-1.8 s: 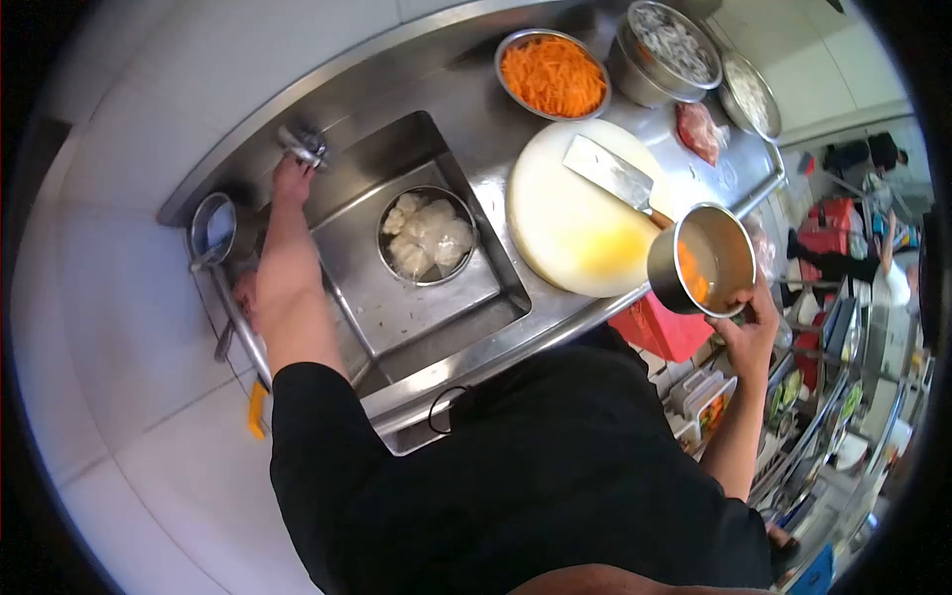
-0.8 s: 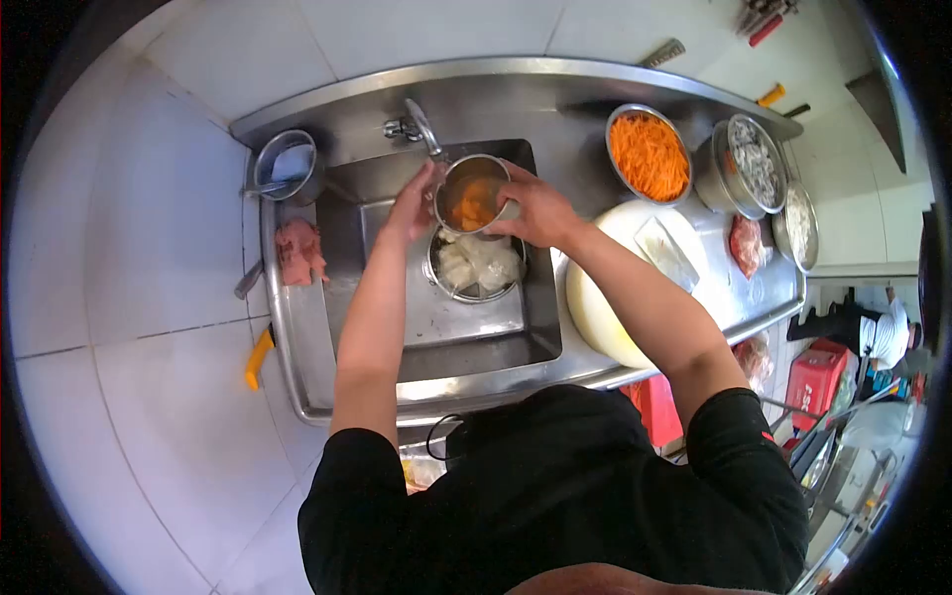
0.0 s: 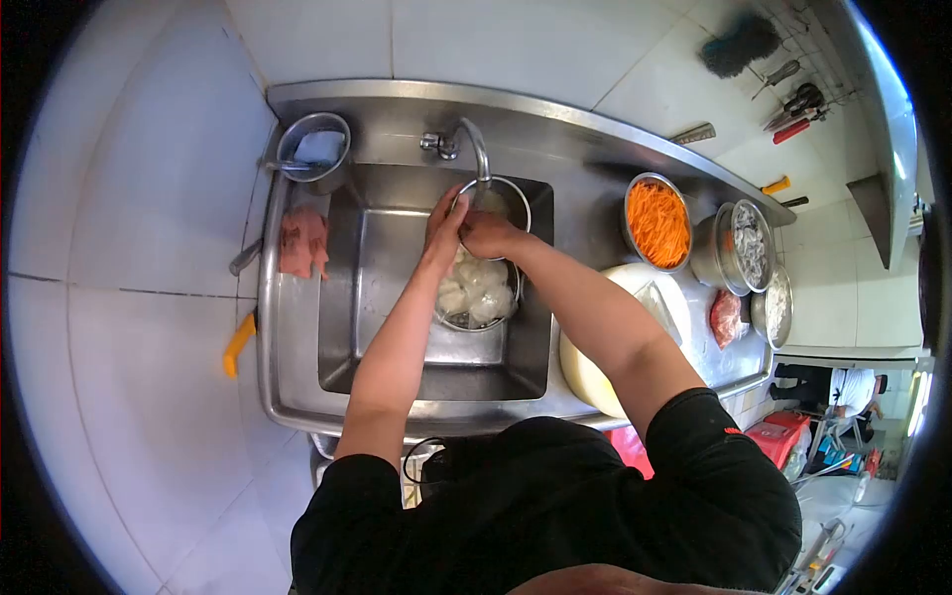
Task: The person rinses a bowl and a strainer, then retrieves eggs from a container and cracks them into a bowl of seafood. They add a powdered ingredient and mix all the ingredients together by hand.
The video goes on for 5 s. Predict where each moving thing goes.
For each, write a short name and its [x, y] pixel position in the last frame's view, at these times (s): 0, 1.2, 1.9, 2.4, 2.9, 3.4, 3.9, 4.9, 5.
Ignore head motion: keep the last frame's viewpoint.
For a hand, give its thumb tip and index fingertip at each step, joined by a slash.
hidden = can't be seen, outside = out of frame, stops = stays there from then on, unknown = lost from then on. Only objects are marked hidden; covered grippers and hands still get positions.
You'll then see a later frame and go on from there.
small steel cup: [494, 213] [492, 197] [460, 229] [500, 227] [489, 234] [472, 240] [494, 229] [491, 225] [486, 228]
bunch of carrot slices: hidden [520, 245] [489, 219] [563, 272] [584, 271] [601, 269] [618, 340] stops
left hand: [462, 192]/[466, 183] [467, 214]/[487, 174] [433, 224]/[439, 226] [470, 234]/[484, 234] [466, 240]/[470, 226] [459, 261]/[458, 236] [475, 237]/[474, 223] [459, 228]/[453, 211] [460, 232]/[459, 216]
right hand: [459, 225]/[461, 219] [519, 211]/[507, 224] [479, 187]/[471, 203] [567, 246]/[558, 259] [518, 280]/[515, 266] [610, 254]/[600, 256] [557, 278]/[581, 252] [512, 224]/[514, 207] [511, 222]/[509, 209]

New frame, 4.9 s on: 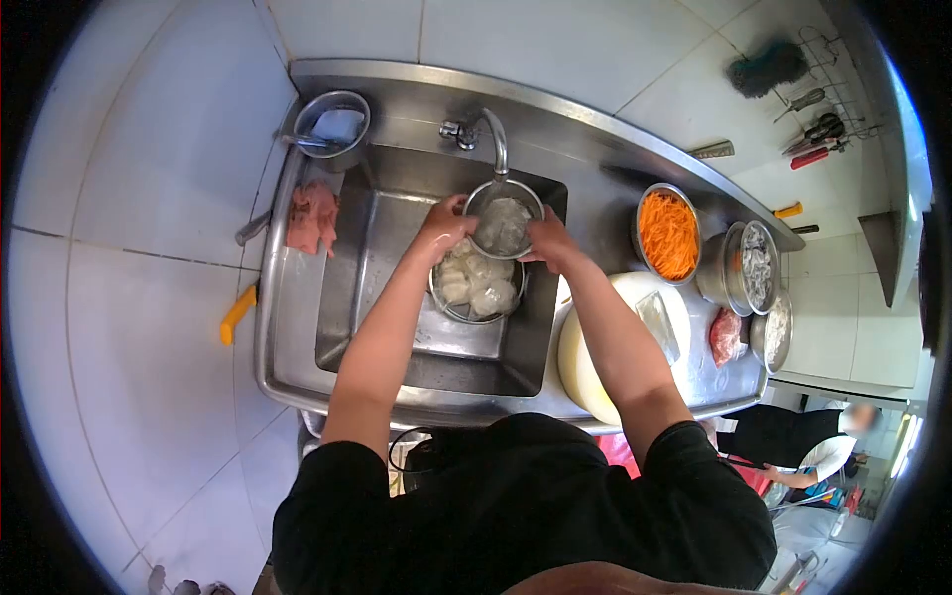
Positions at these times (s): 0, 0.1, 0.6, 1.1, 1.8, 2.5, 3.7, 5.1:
small steel cup: [503, 219] [497, 220] [516, 217] [503, 221] [486, 219] [485, 224] [398, 257] [661, 399]
left hand: [471, 218]/[467, 200] [472, 222]/[472, 206] [480, 199]/[475, 191] [471, 198]/[479, 202] [457, 195]/[457, 190] [457, 203]/[468, 207] [381, 283]/[388, 275] [630, 340]/[633, 311]
right hand: [524, 220]/[528, 202] [523, 217]/[522, 204] [472, 204]/[466, 205] [484, 204]/[485, 203] [514, 234]/[503, 213] [503, 209]/[500, 197] [408, 287]/[403, 253] [649, 427]/[669, 424]

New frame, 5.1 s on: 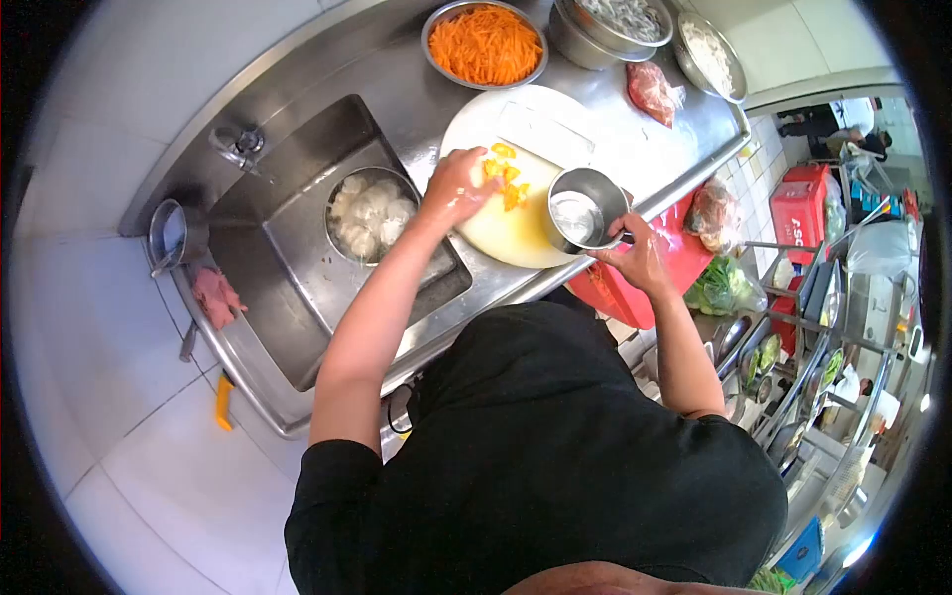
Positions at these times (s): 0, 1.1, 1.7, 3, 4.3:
small steel cup: [586, 210] [596, 212] [607, 203] [594, 214] [620, 216]
bunch of carrot slices: [504, 177] [511, 192] [611, 204] [597, 221] [621, 216]
left hand: [494, 176]/[478, 147] [500, 187]/[497, 177] [524, 207]/[513, 169] [512, 192]/[502, 182] [506, 154]/[494, 140]
right hand: [593, 249]/[619, 231] [619, 248]/[633, 229] [627, 242]/[642, 225] [617, 253]/[627, 229] [642, 254]/[655, 236]

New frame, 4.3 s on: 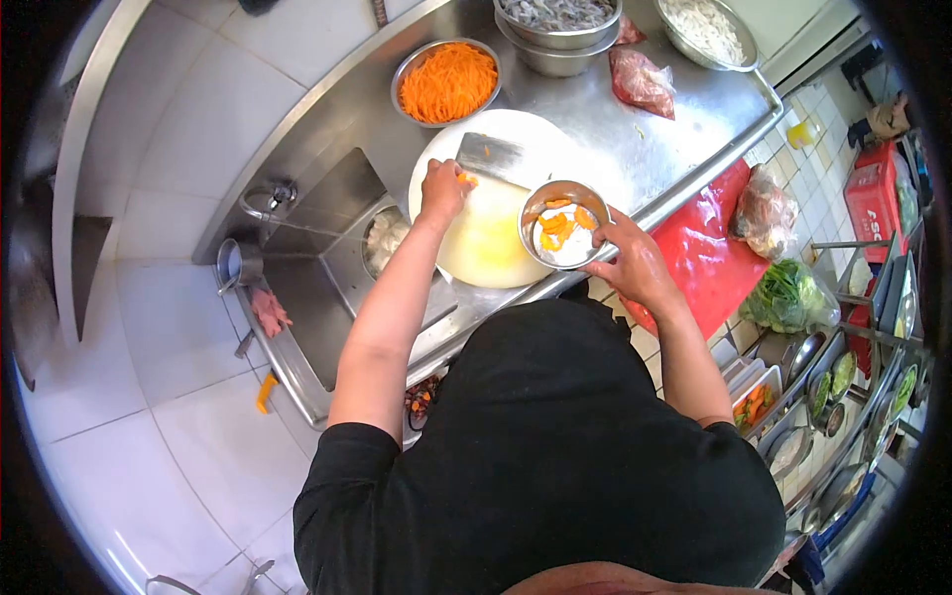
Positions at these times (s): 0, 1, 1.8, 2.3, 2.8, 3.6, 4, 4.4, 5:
small steel cup: [564, 225] [510, 246] [607, 150] [700, 120] [688, 124] stops
bunch of carrot slices: [561, 225] [517, 242] [604, 152] [699, 121] stops
cleaver with wooden handle: [510, 164] [510, 164] [510, 164] [510, 164] [510, 164] [489, 159] [519, 164] [590, 195] [520, 176]
left hand: [470, 181]/[457, 170] [316, 214]/[313, 212] [393, 163]/[389, 154] [414, 207]/[401, 201] [406, 234]/[407, 231] [328, 338]/[316, 340] [398, 258]/[395, 249] [428, 260]/[427, 241] [434, 275]/[426, 243]
right hand: [589, 264]/[603, 242] [547, 285]/[561, 262] [623, 186]/[641, 171] [698, 138]/[713, 140] [633, 131]/[641, 130] [489, 194]/[494, 177] [554, 195]/[550, 166] [618, 208]/[592, 187] [549, 194]/[530, 175]

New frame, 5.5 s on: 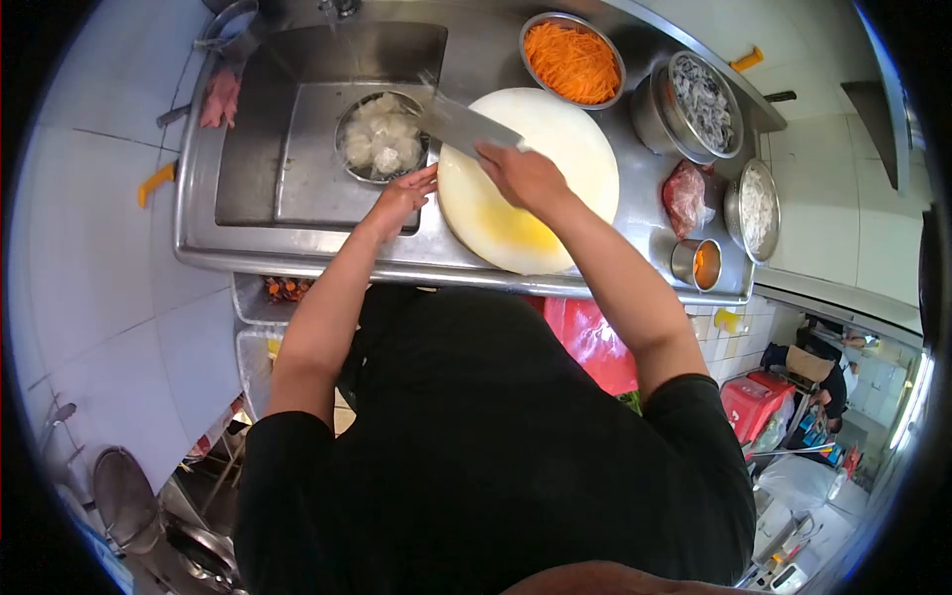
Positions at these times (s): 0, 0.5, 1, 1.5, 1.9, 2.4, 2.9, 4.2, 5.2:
cleaver with wooden handle: [470, 131] [596, 271] [504, 120] [568, 210] [549, 131] [487, 89] [598, 194] [359, 58] [472, 77]
left hand: [423, 198]/[437, 162] [423, 196]/[438, 164] [403, 180]/[411, 160] [439, 167]/[438, 168] [272, 169]/[277, 167] [260, 139]/[268, 138] [198, 198]/[206, 192] [324, 46]/[325, 34] [351, 31]/[357, 39]
right hand: [494, 172]/[489, 149] [613, 306]/[607, 281] [523, 166]/[519, 141] [587, 246]/[580, 222] [569, 172]/[564, 145] [525, 113]/[516, 94] [614, 225]/[608, 202] [354, 72]/[351, 73] [466, 106]/[465, 94]

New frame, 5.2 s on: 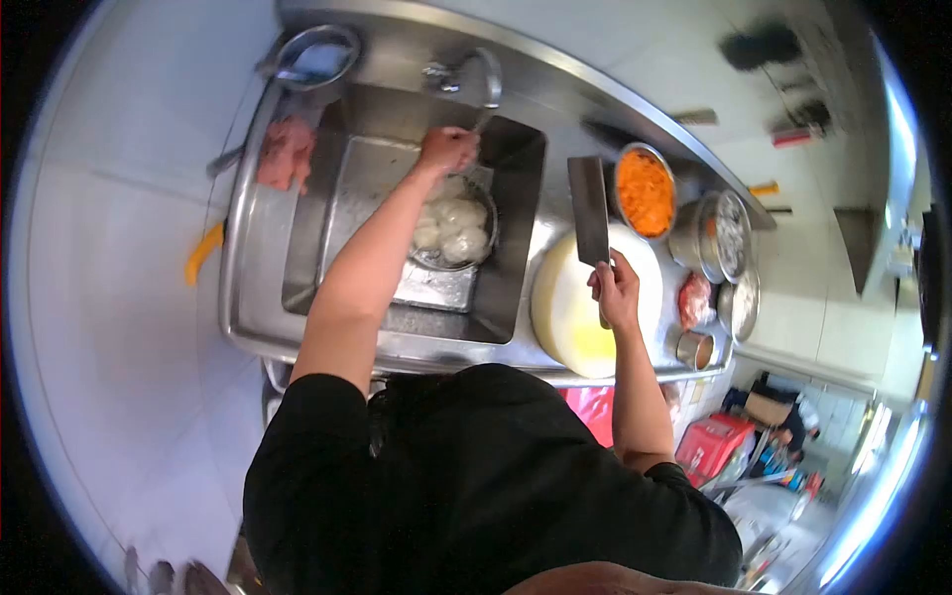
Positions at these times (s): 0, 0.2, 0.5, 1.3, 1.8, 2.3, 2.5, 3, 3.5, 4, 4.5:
cleaver with wooden handle: [591, 219] [646, 283] [637, 300] [628, 292] stops
left hand: [479, 130]/[479, 138] [484, 128]/[487, 132] [447, 161]/[440, 156] [362, 190]/[337, 156] [369, 250]/[319, 220] [755, 290]/[775, 240] [630, 361]/[604, 326] [419, 469]/[413, 469] [455, 457]/[449, 460] [416, 454]/[413, 458] [329, 401]/[302, 398]
right hand: [601, 263]/[597, 247] [645, 322]/[654, 306] [644, 337]/[652, 323] [885, 316]/[886, 311] [891, 288]/[892, 283] [898, 253]/[904, 256] [894, 253]/[898, 256] [787, 280]/[788, 270] [713, 295]/[710, 280] [754, 299]/[757, 287] [833, 337]/[836, 330]

